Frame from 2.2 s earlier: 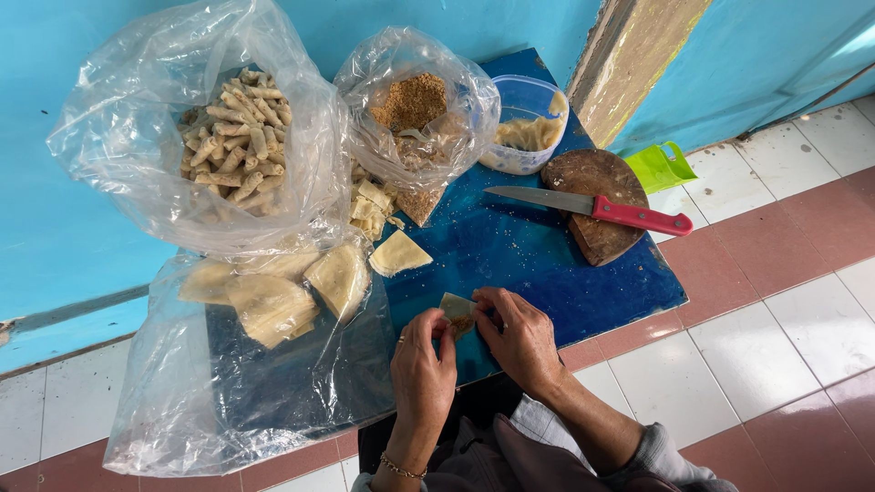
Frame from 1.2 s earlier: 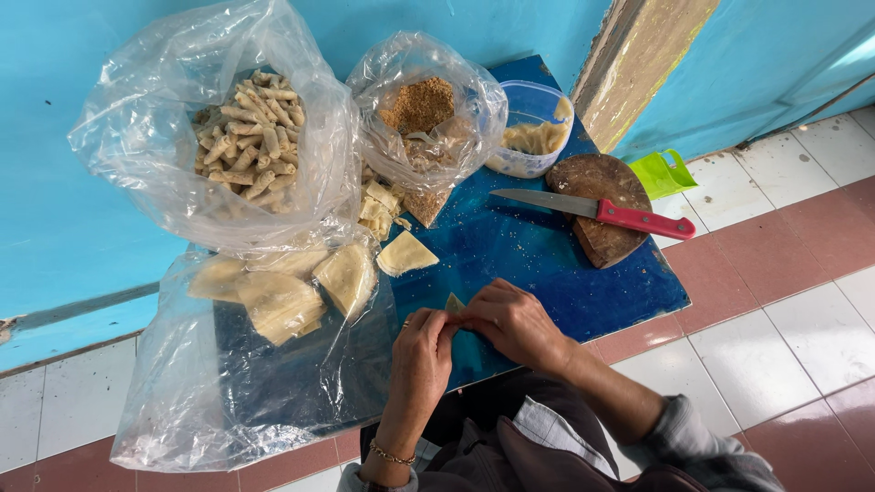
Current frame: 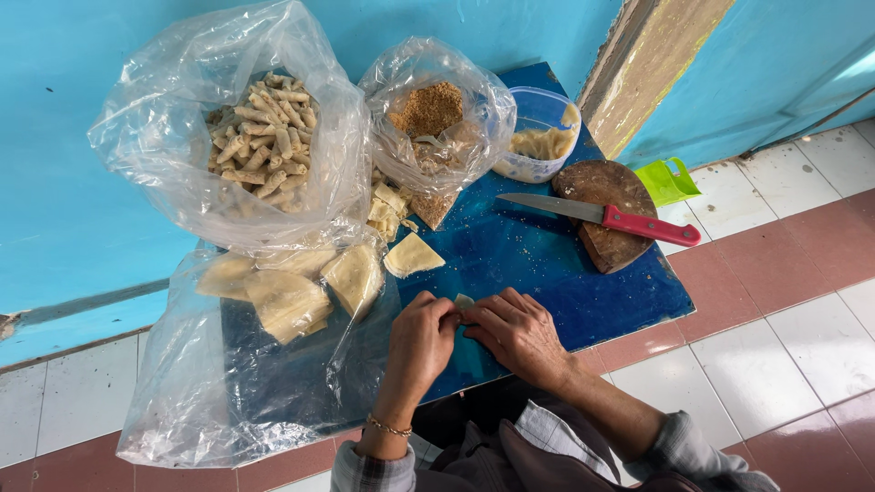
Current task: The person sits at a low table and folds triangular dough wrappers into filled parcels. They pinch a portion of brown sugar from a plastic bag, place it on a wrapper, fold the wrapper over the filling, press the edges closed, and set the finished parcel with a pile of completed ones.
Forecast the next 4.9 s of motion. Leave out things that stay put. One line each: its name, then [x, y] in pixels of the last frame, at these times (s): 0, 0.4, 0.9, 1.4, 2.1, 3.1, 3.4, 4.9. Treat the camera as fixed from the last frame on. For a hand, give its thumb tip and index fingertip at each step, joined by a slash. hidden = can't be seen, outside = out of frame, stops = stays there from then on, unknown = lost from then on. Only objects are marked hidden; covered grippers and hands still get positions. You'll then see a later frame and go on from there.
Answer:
left hand: [454, 315]/[453, 312] [460, 321]/[456, 314] [456, 318]/[456, 315] [456, 318]/[455, 316] [456, 314]/[456, 309] [456, 311]/[458, 303] [455, 308]/[453, 295] [414, 311]/[411, 299]
right hand: [469, 329]/[469, 315] [465, 315]/[465, 307] [478, 326]/[476, 311] [472, 321]/[471, 312] [469, 320]/[463, 301] [470, 315]/[469, 299] [471, 310]/[467, 296] [407, 266]/[404, 251]

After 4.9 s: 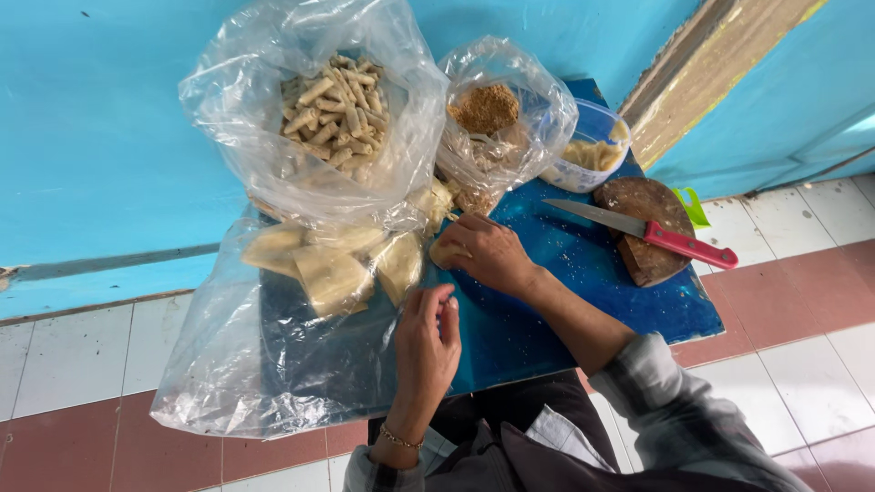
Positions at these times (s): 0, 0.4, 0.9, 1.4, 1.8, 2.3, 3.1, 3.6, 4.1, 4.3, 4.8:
small stack of dough wrappers: [443, 253] [442, 247] [460, 266] [479, 295] [488, 286] [499, 299] [465, 252] [458, 270] stops
triangular dough wrapper: hidden hidden hidden [506, 274] [497, 279] [503, 288] [517, 318] [528, 321] stops
small pale plastic spoon: [483, 141] [483, 141] [483, 141] [483, 141] [483, 141] [483, 141] [483, 141] [483, 141] [486, 125] [487, 119] [507, 141]
left hand: [454, 303]/[450, 291] [439, 296]/[435, 270] [451, 277]/[456, 268] [459, 300]/[464, 289] [475, 294]/[478, 285] [493, 318]/[496, 303] [443, 260]/[443, 264] [457, 300]/[427, 266] [506, 345]/[498, 323] [507, 338]/[500, 334] [494, 333]/[491, 325]
right hand: [446, 259]/[445, 244] [449, 255]/[450, 248] [477, 290]/[481, 268] [527, 270]/[517, 270] [515, 291]/[518, 277] [505, 328]/[509, 311] [517, 348]/[512, 333] [546, 165]/[541, 154] [485, 128]/[483, 135] [499, 121]/[493, 120] [530, 142]/[521, 136]

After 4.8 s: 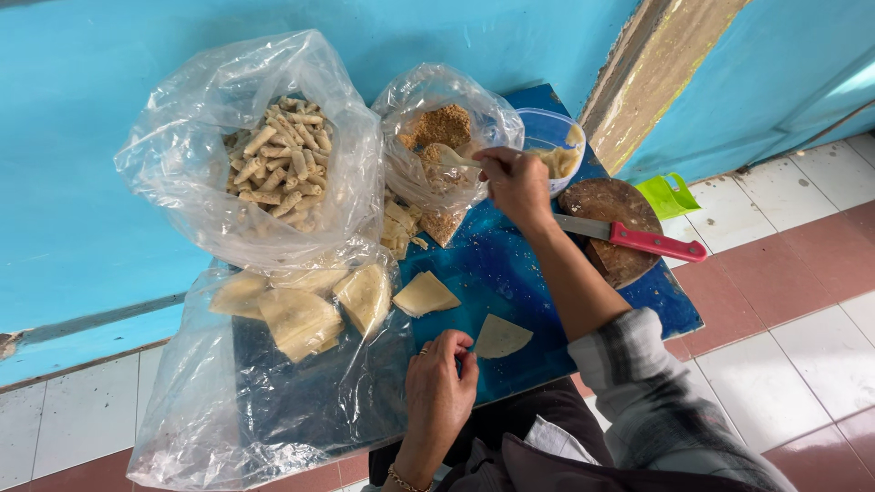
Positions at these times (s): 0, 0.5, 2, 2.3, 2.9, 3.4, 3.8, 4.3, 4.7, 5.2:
small pale plastic spoon: [462, 161] [520, 304] [524, 315] [503, 241] [451, 140] [449, 150] stops
left hand: [470, 353]/[465, 345] [484, 340]/[469, 314] [487, 352]/[482, 339] [494, 351]/[490, 339] [490, 353]/[491, 341] [476, 358]/[465, 354] [481, 354]/[470, 352] stops
right hand: [485, 159]/[476, 154] [563, 299]/[550, 292] [567, 310]/[554, 302] [558, 238]/[545, 232] [457, 150]/[443, 135] [524, 340]/[532, 326] [541, 198]/[542, 175] [517, 206]/[511, 172] [512, 201]/[506, 169] [528, 282]/[504, 272]

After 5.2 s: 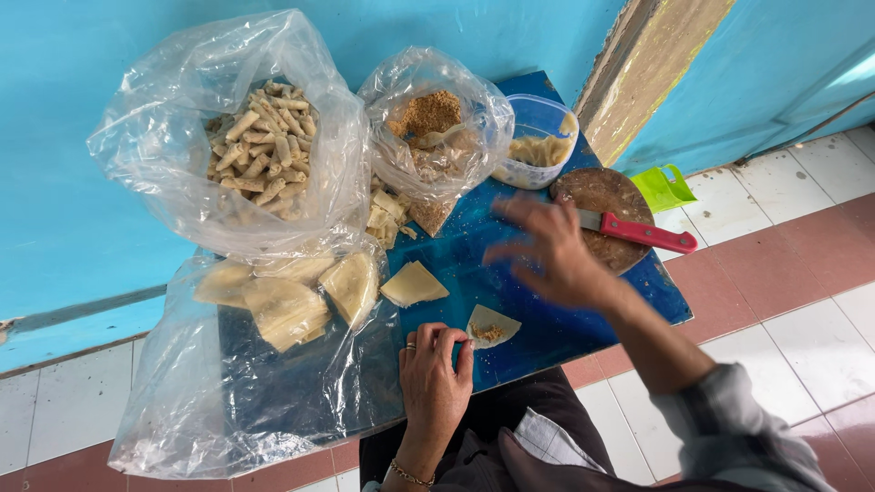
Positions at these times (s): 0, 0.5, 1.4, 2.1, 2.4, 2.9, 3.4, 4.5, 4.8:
triangular dough wrapper: [491, 328] [491, 328] [489, 327] [485, 326] [483, 324] [480, 320] stops
left hand: [472, 343]/[463, 339] [472, 344]/[462, 339] [470, 343]/[456, 342] [485, 352]/[477, 334] [480, 348]/[480, 336] [474, 327]/[474, 325] [481, 331]/[476, 328] [477, 327]/[471, 317] [470, 324]/[469, 319]
right hand: [520, 271]/[495, 261] [523, 313]/[490, 308] [517, 332]/[521, 313] [501, 350]/[505, 327] [499, 354]/[490, 331] [482, 331]/[485, 323] [497, 337]/[489, 323] [484, 323]/[488, 315] [484, 322]/[488, 307]

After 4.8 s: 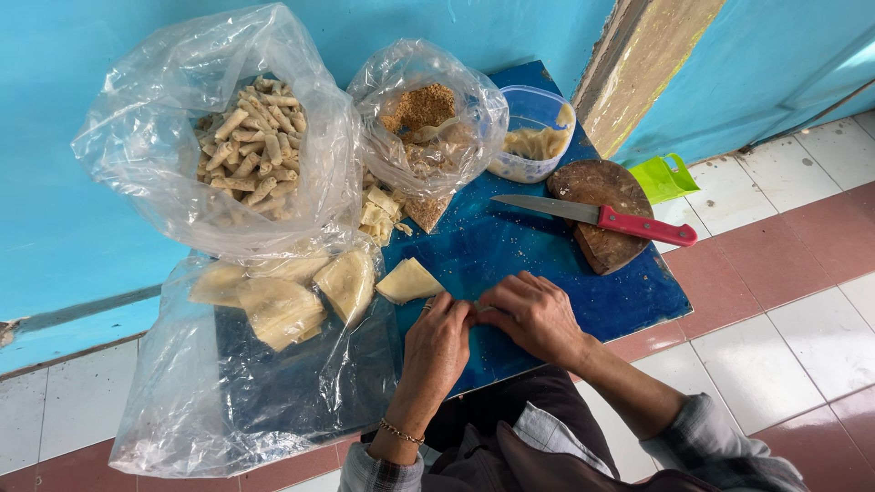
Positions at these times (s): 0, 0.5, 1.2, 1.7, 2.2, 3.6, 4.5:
left hand: [468, 319]/[466, 315] [475, 319]/[471, 309] [467, 308]/[467, 296] [416, 308]/[428, 316] [388, 321]/[397, 320] [445, 344]/[448, 324] [460, 359]/[461, 342]
right hand: [481, 317]/[485, 303] [485, 318]/[479, 306] [483, 316]/[476, 292] [438, 289]/[430, 273] [370, 242]/[358, 212] [502, 363]/[480, 342] [502, 180]/[507, 148]

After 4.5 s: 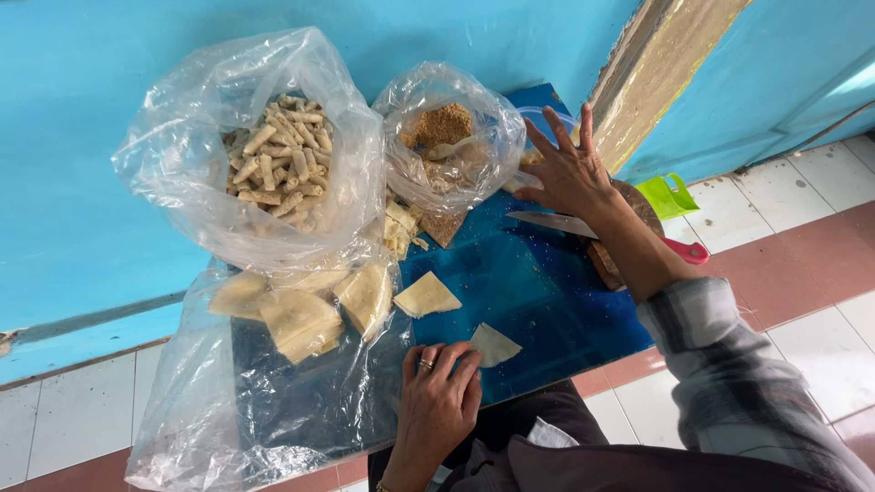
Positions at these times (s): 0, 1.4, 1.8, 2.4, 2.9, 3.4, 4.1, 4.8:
small pale plastic spoon: [450, 149] [450, 149] [450, 149] hidden hidden [451, 142] [446, 141] [492, 251]
right hand: [513, 198]/[517, 167] [524, 331]/[486, 330] [540, 346]/[494, 340] [461, 141]/[453, 134] [435, 134]/[431, 139] [466, 145]/[458, 138] [452, 147]/[444, 143] [533, 263]/[519, 257]

